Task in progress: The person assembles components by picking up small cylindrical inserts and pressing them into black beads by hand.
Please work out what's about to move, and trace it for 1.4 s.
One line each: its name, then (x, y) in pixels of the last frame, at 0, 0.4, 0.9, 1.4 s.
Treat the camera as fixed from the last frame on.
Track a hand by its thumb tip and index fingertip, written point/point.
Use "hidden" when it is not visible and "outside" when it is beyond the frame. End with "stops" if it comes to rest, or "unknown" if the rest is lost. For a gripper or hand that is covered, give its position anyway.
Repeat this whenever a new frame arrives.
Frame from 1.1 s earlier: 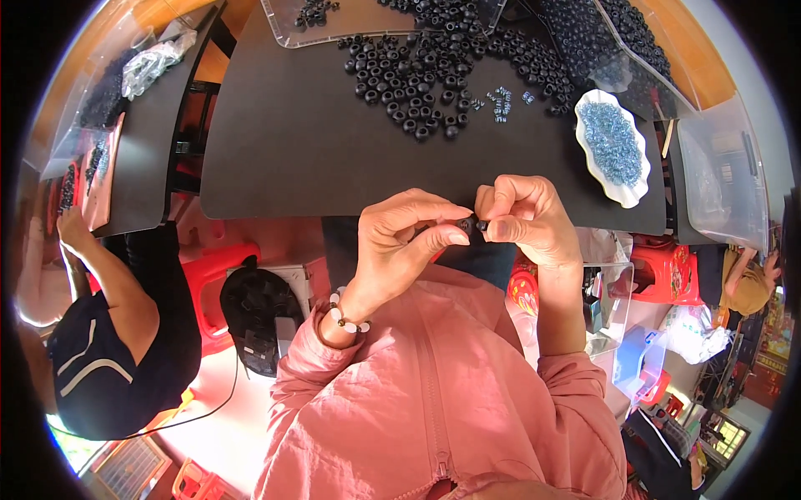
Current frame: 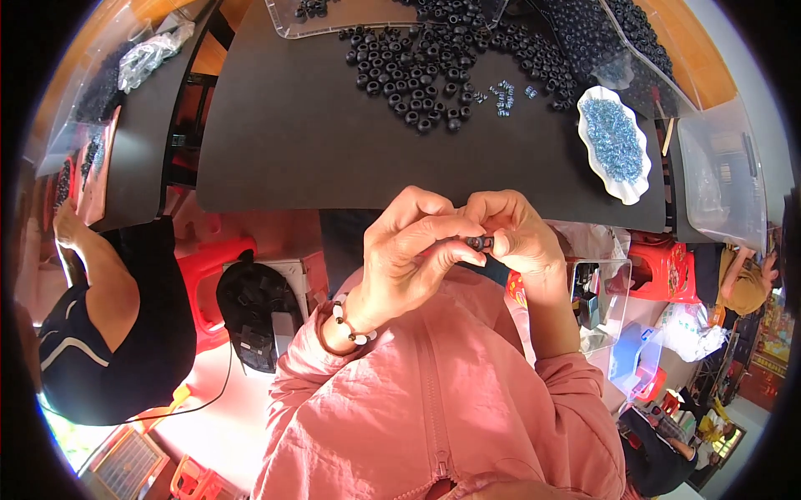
black bead: (476, 242) (479, 258) (474, 249) (462, 210)
left hand: (474, 249)/(477, 229) (477, 265)/(479, 245) (474, 254)/(475, 236) (465, 224)/(451, 202)
right hand: (499, 243)/(471, 235) (504, 260)/(471, 249) (497, 247)/(461, 243) (506, 195)/(470, 206)

